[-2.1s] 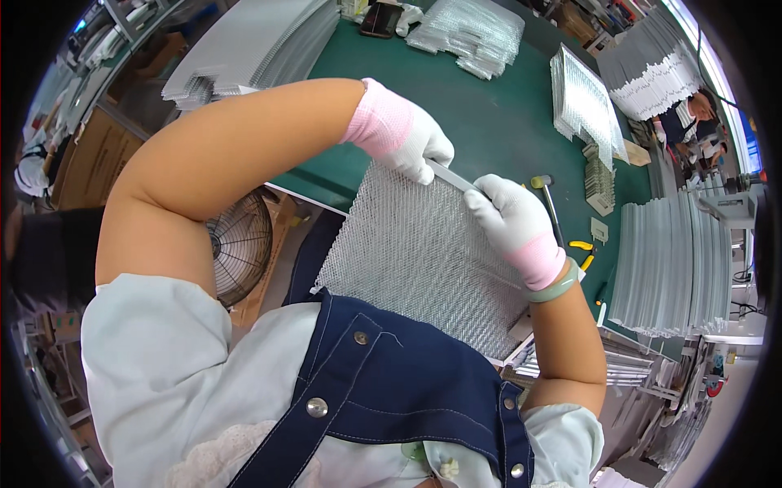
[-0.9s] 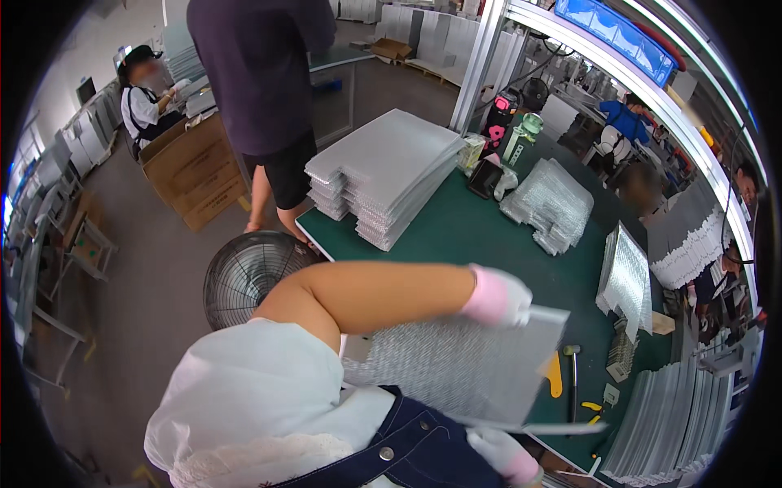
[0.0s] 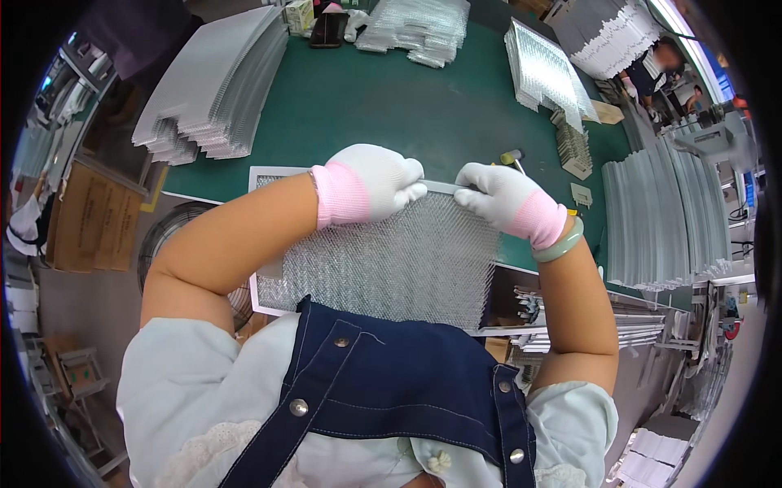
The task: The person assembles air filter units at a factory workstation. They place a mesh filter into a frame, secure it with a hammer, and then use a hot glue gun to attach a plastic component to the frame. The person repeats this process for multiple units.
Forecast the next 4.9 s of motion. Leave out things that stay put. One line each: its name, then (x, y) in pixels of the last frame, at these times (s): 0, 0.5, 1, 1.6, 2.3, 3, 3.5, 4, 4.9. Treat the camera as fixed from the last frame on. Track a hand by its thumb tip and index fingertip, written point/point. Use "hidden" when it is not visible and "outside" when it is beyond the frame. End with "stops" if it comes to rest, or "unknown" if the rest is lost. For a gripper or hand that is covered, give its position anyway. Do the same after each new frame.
metal mesh filter with aluminum frame: (379, 256) (380, 250) (384, 251) (518, 130) (509, 139) (498, 128) (502, 117) (502, 113) (454, 194)
left hand: (420, 192)/(401, 185) (405, 190)/(390, 181) (427, 200)/(407, 191) (452, 124)/(466, 104) (401, 193)/(403, 181) (492, 46)/(499, 36) (483, 33)/(476, 30) (483, 28)/(480, 27) (441, 107)/(428, 87)
right hand: (458, 196)/(464, 196) (468, 202)/(478, 205) (456, 194)/(466, 182) (536, 195)/(553, 155) (526, 193)/(544, 154) (525, 176)/(535, 145) (610, 116)/(623, 101) (589, 111)/(602, 75) (520, 162)/(513, 138)

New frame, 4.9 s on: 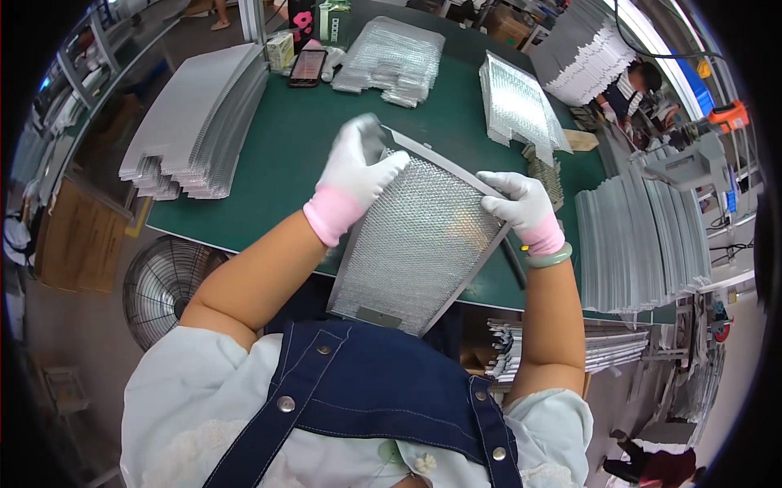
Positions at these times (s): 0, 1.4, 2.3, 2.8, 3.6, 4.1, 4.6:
metal mesh filter with aluminum frame: (418, 238) (403, 246) (405, 246) (415, 250) (415, 253) (413, 251) (453, 211)
left hand: (404, 155)/(392, 134) (415, 163)/(396, 129) (411, 194)/(412, 154) (389, 178)/(380, 152) (396, 187)/(388, 161) (387, 201)/(374, 158) (421, 196)/(425, 127)
right hand: (484, 203)/(477, 179) (458, 184)/(471, 194) (461, 199)/(470, 199) (433, 190)/(459, 200) (420, 195)/(444, 190) (423, 195)/(442, 191) (485, 195)/(513, 170)

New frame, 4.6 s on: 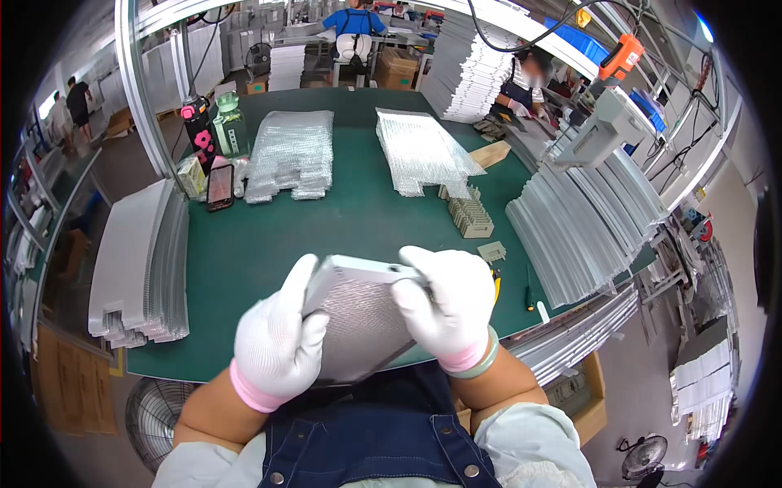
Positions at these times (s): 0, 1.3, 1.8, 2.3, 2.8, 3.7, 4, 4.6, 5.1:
metal mesh filter with aluminum frame: (360, 317) (296, 270) (303, 264) (299, 244) (294, 243) (302, 243) stops
small mallet with black handle: (446, 287) (446, 287) (446, 287) (446, 287) (441, 264) (465, 308) (459, 307) (498, 255) (438, 290)
left hand: (329, 315)/(308, 256) (410, 329)/(384, 304) (403, 321)/(386, 310) (394, 319)/(368, 300) (401, 318)/(371, 294) (405, 316)/(376, 281) (407, 313)/(377, 283) (403, 309)/(377, 294) (402, 310)/(373, 293)
right hand: (387, 288)/(404, 255) (365, 334)/(361, 312) (363, 337)/(357, 322) (392, 306)/(389, 288) (437, 269)/(444, 261) (449, 312)/(445, 297) (444, 314)/(436, 292) (463, 281)/(447, 257) (468, 239)/(468, 232)

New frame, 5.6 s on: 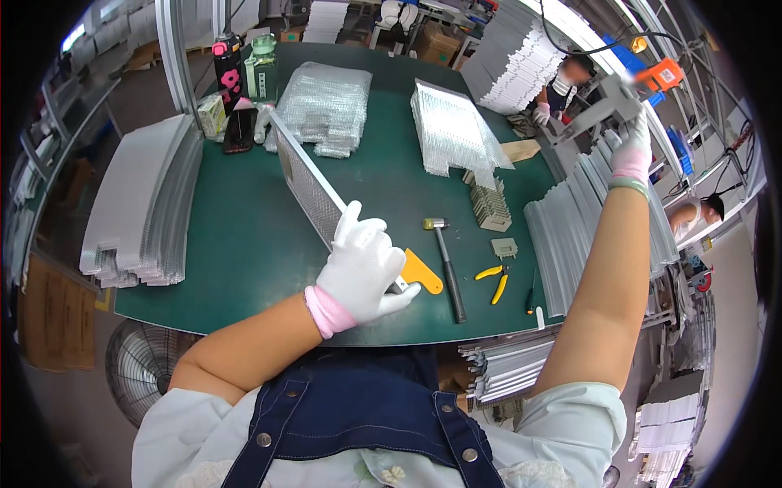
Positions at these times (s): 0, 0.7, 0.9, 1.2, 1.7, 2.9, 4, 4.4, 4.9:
metal mesh filter with aluminum frame: (320, 195) (350, 206) (343, 204) (345, 201) (348, 199) (318, 257) (432, 353) (468, 373) (471, 355)
orange electric screwdriver with gray screw feeder: (626, 95) (604, 166) (571, 208) (592, 223) (541, 168) (667, 274) (624, 464) (584, 328) (597, 300)
left hand: (409, 290)/(385, 271) (446, 277)/(422, 261) (448, 275)/(430, 252) (437, 275)/(444, 246) (446, 268)/(455, 235) (401, 318)/(395, 299) (387, 342)/(387, 329) (428, 376)/(425, 370) (436, 353)/(440, 342)
right hand: (643, 110)/(629, 103) (640, 97)/(631, 77) (592, 130)/(598, 104) (596, 154)/(610, 128) (552, 116)/(537, 110) (610, 130)/(606, 130) (616, 208)/(618, 204) (587, 209)/(588, 201) (625, 215)/(613, 204)

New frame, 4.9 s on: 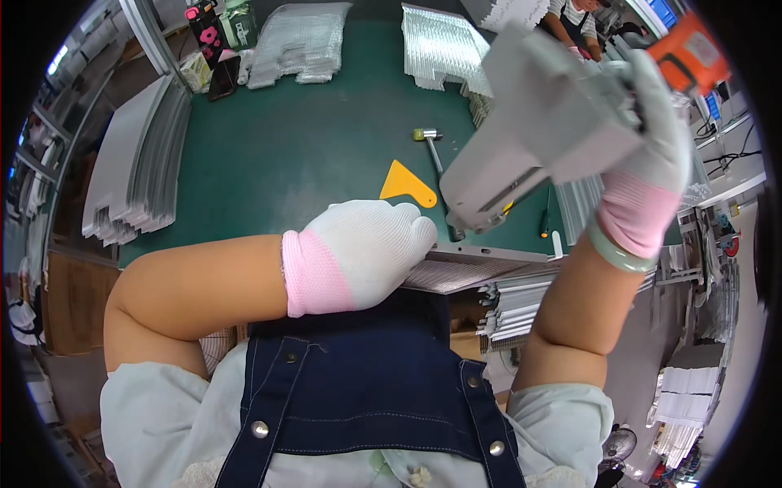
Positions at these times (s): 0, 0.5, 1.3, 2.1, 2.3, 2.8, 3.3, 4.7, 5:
metal mesh filter with aluminum frame: (452, 266) (442, 250) (440, 259) (438, 254) (440, 255) (440, 255) (445, 257) (329, 141) (329, 141)
orange electric screwdriver with gray screw feeder: (586, 116) (621, 76) (665, 97) (579, 43) (575, 39) (575, 45) (557, 42) (583, 188) (566, 193)
left hand: (407, 260)/(411, 246) (416, 224)/(416, 213) (423, 233)/(419, 214) (439, 225)/(425, 204) (441, 222)/(428, 202) (441, 223)/(430, 204) (435, 222)/(462, 192) (501, 225)/(508, 199) (485, 223)/(472, 214)
right hand: (629, 68)/(611, 58) (661, 55)/(670, 29) (680, 76)/(683, 51) (581, 16)/outside (571, 23)/outside (566, 29)/(556, 2) (569, 8)/(561, 2) (547, 182)/(568, 154) (533, 191)/(551, 164)

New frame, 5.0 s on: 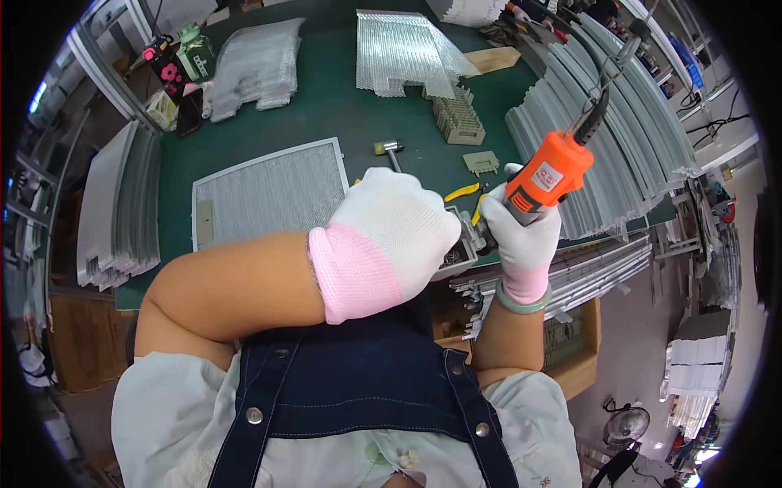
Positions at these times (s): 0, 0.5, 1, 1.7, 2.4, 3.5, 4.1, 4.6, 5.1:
orange electric screwdriver with gray screw feeder: (525, 199) (519, 206) (507, 212) (505, 215) (504, 217) (509, 221) (504, 193) (513, 212) (514, 212)
left hand: (432, 248)/(416, 241) (422, 246)/(421, 240) (406, 252)/(403, 250) (413, 257)/(401, 250) (415, 261)/(411, 258) (385, 277)/(391, 263) (391, 213)/(404, 199) (401, 225)/(428, 212) (410, 249)/(431, 242)
right hand: (487, 202)/(507, 169) (482, 208)/(502, 173) (472, 211)/(492, 181) (468, 217)/(484, 190) (465, 220)/(483, 193) (473, 219)/(493, 189) (467, 195)/(484, 168) (474, 211)/(494, 180) (475, 213)/(496, 178)

